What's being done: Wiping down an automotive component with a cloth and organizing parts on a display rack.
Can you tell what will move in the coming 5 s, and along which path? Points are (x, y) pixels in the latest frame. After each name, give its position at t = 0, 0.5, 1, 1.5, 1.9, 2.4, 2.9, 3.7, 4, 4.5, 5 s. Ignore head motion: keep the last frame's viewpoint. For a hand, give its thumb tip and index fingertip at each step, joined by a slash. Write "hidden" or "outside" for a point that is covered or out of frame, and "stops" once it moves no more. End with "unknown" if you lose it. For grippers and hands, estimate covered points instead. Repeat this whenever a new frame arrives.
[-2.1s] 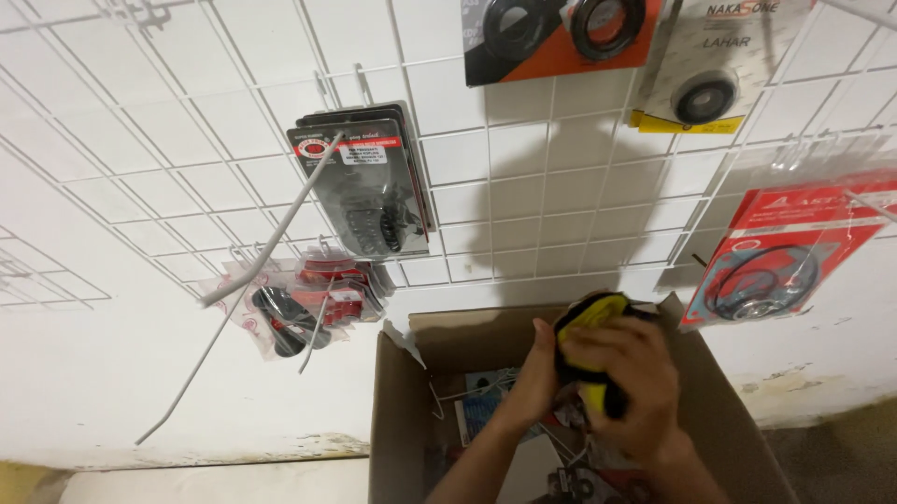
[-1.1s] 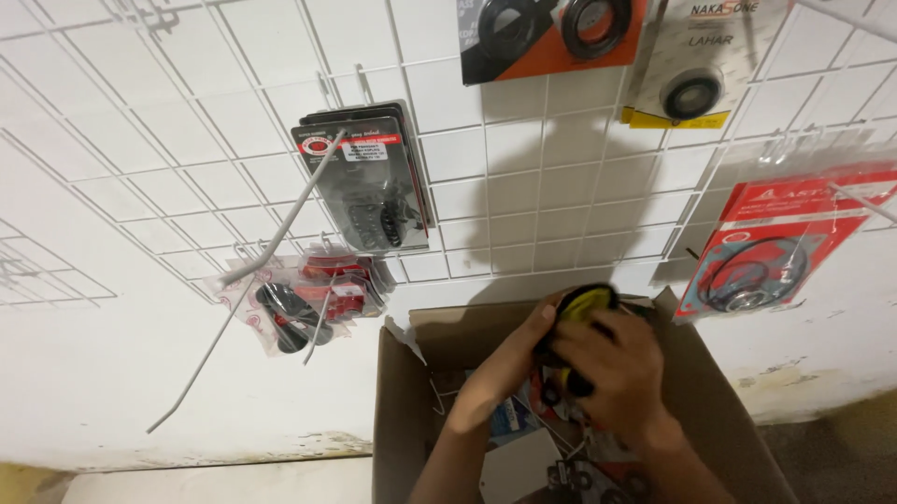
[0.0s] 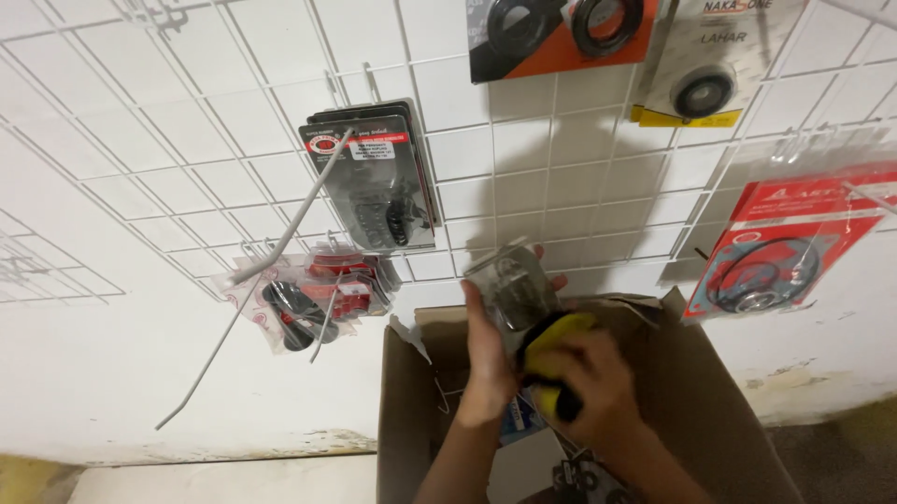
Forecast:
yellow and black cloth: (555, 357) (595, 347) (606, 337) (617, 328) (607, 336) (605, 322) (570, 332) (568, 337) (545, 359) (545, 362) (556, 348)
clear blister-packed part with white card back: (517, 298) (551, 298) (572, 312) (581, 338) (573, 340) (570, 336) (555, 313) (512, 302) (515, 305) (505, 303) (523, 301)
left hand: (466, 281)/(531, 251) (517, 308)/(542, 294) (555, 314)/(582, 284) (572, 315)/(597, 299) (561, 310)/(588, 308) (557, 302)/(563, 294) (537, 296)/(556, 293) (475, 282)/(512, 254) (469, 283)/(505, 259) (462, 291)/(506, 252) (499, 297)/(527, 268)
right hand: (536, 393)/(534, 360) (599, 344)/(598, 309) (616, 323)/(618, 292) (599, 346)/(608, 316) (591, 353)/(591, 323) (598, 342)/(583, 314) (555, 375)/(545, 339) (555, 379)/(545, 339) (551, 385)/(532, 348) (546, 394)/(530, 352) (565, 378)/(551, 325)

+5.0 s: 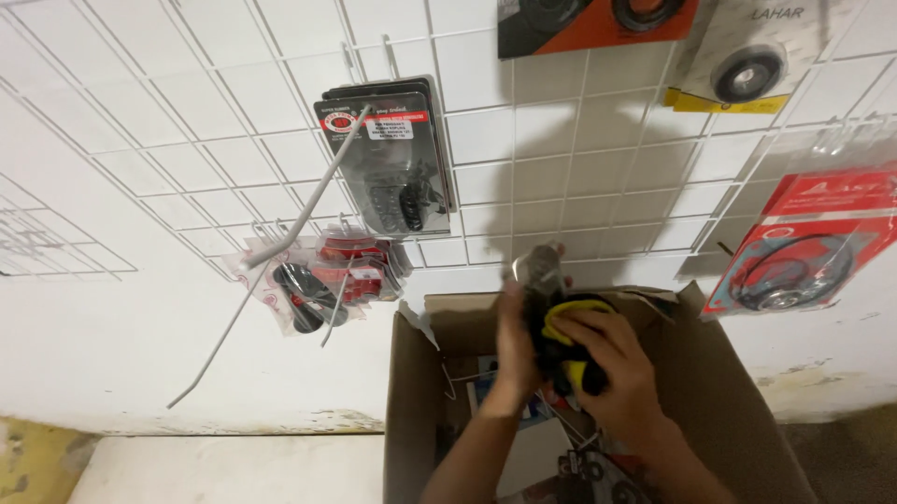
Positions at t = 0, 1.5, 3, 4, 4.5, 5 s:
yellow and black cloth: (570, 343) (606, 335) (622, 333) (566, 364) (635, 348) (601, 333)
clear blister-packed part with white card back: (538, 294) (575, 335) (575, 333) (533, 293) (578, 301) (582, 300)
left hand: (513, 289)/(543, 260) (566, 299)/(587, 305) (558, 302)/(566, 289) (504, 302)/(532, 263) (567, 319)/(582, 266) (555, 304)/(594, 285)
right hand: (579, 373)/(567, 319) (599, 355)/(599, 315) (614, 340)/(610, 308) (559, 382)/(556, 345) (637, 375)/(649, 329) (592, 357)/(593, 321)

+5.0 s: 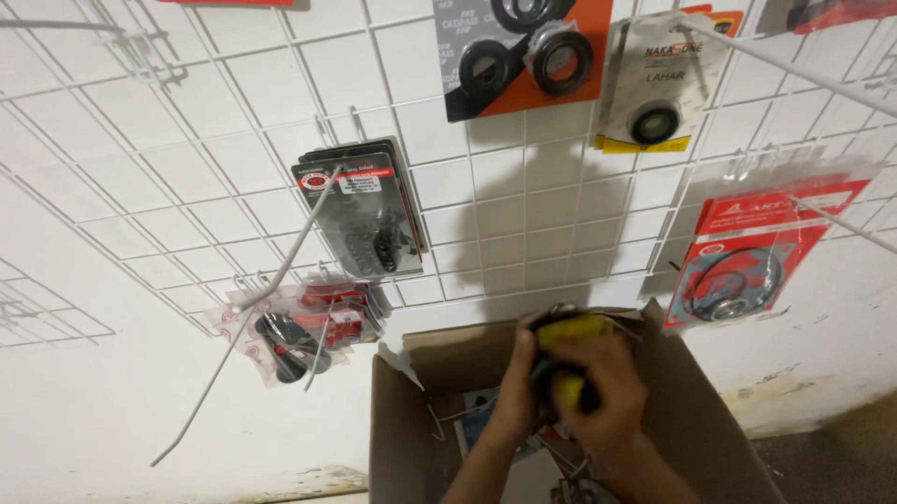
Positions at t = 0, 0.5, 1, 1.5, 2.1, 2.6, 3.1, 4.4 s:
yellow and black cloth: (566, 358) (542, 381) (559, 365) (587, 354) (557, 383) (576, 348) (558, 374) (562, 375)
clear blister-packed part with white card back: (547, 329) (513, 332) (505, 316) (517, 330) (518, 327) (507, 327) (494, 324) (514, 331)
left hand: (521, 335)/(558, 315) (470, 326)/(521, 293) (448, 308)/(513, 262) (451, 320)/(513, 271) (459, 315)/(522, 274) (449, 313)/(510, 271) (434, 311)/(492, 268) (463, 312)/(527, 281)
right hand: (561, 382)/(557, 348) (536, 405)/(528, 372) (554, 394)/(544, 360) (570, 367)/(565, 344) (545, 408)/(538, 374) (562, 375)/(555, 348) (551, 400)/(541, 370) (549, 399)/(543, 367)

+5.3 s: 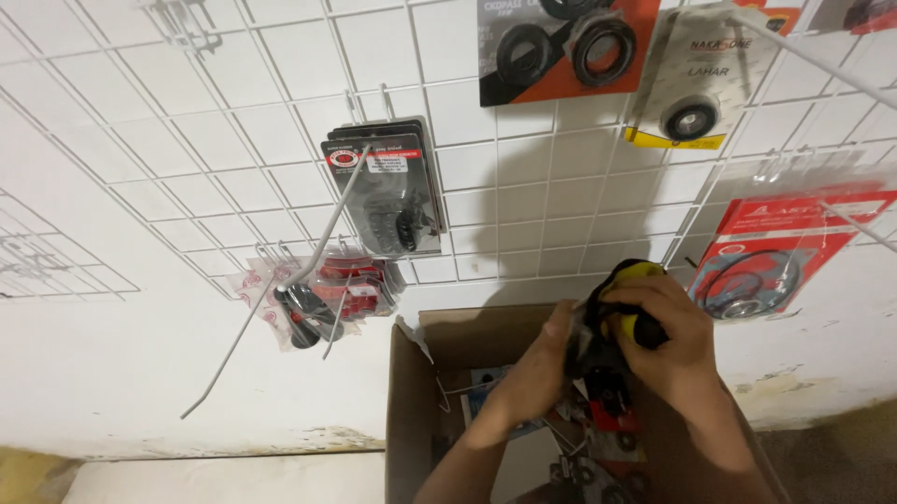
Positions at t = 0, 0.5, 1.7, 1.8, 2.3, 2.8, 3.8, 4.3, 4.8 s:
yellow and black cloth: (628, 305) (557, 354) (573, 339) (598, 322) (600, 371) (578, 371) (586, 349) (551, 378) (570, 333)
clear blister-packed part with white card back: (582, 337) (533, 300) (552, 294) (553, 307) (565, 309) (526, 312) (547, 352) (543, 323) (516, 338)
left hand: (548, 322)/(572, 296) (485, 289)/(539, 271) (539, 299)/(561, 276) (553, 297)/(562, 277) (528, 287)/(528, 259) (504, 300)/(501, 270) (523, 306)/(542, 285) (523, 313)/(524, 285) (533, 330)/(531, 292)
right hand: (616, 331)/(607, 301) (548, 385)/(538, 352) (576, 354)/(570, 326) (614, 331)/(605, 296) (586, 361)/(574, 330) (587, 397)/(553, 353) (579, 366)/(567, 324) (551, 392)/(529, 362) (566, 352)/(548, 320)

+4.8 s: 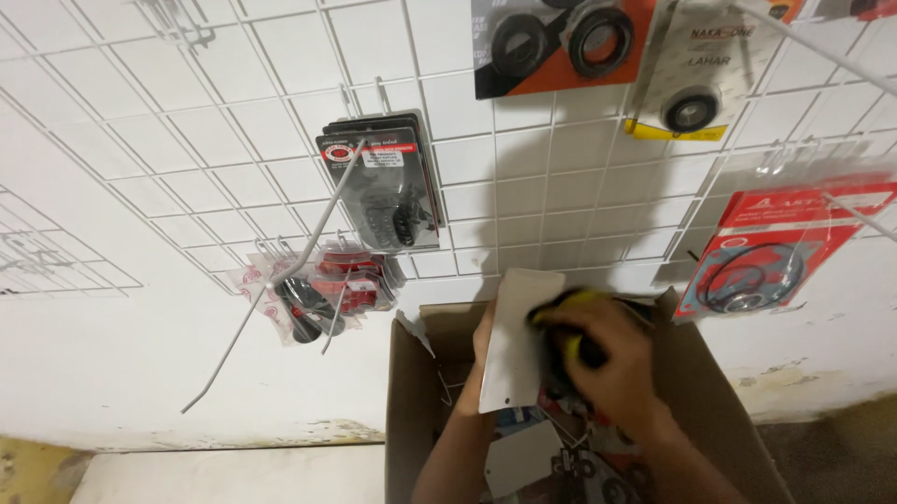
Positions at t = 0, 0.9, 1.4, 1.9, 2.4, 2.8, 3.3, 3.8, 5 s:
yellow and black cloth: (569, 336) (534, 380) (552, 362) (545, 367) (563, 362) (574, 349) (604, 335) (569, 354) (614, 326)
clear blister-packed part with white card back: (516, 340) (472, 325) (473, 330) (496, 314) (503, 315) (538, 329) (560, 354) (552, 319) (560, 356)
left hand: (533, 332)/(531, 293) (472, 409)/(479, 386) (463, 412)/(473, 398) (486, 342)/(498, 339) (495, 318)/(508, 321) (510, 311)/(525, 288) (534, 317)/(562, 311) (532, 326)/(556, 308) (545, 321)/(577, 308)
right hand: (565, 355)/(546, 323) (531, 408)/(515, 375) (542, 393)/(526, 366) (542, 398)/(528, 366) (556, 389)/(539, 361) (566, 380)/(550, 349) (592, 356)/(582, 322) (562, 383)/(552, 348) (600, 342)/(589, 309)

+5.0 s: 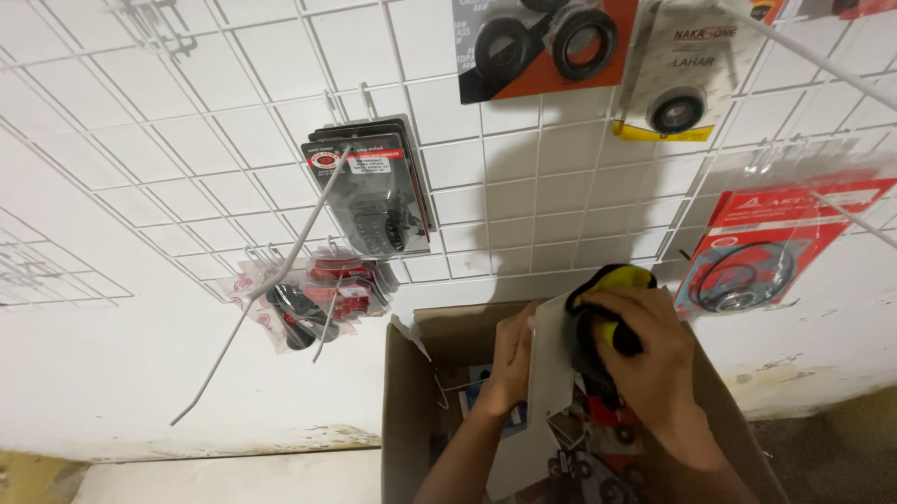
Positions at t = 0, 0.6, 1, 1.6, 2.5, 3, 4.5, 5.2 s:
yellow and black cloth: (607, 322) (549, 342) (566, 336) (603, 338) (602, 319) (560, 363) (546, 337) (576, 355)
clear blister-packed part with white card back: (554, 353) (529, 308) (542, 309) (555, 340) (523, 351) (514, 335) (528, 290) (541, 311)
left hand: (539, 318)/(570, 304) (512, 318)/(525, 294) (524, 315)/(534, 295) (528, 303)/(556, 285) (507, 301)/(528, 294) (505, 296)/(517, 283) (522, 318)/(509, 285) (537, 321)/(520, 285)
right hand: (593, 338)/(582, 305) (538, 376)/(529, 340) (553, 375)/(541, 340) (607, 348)/(591, 318) (587, 341)/(574, 312) (556, 393)/(540, 363) (540, 355)/(526, 320) (565, 372)/(547, 346)

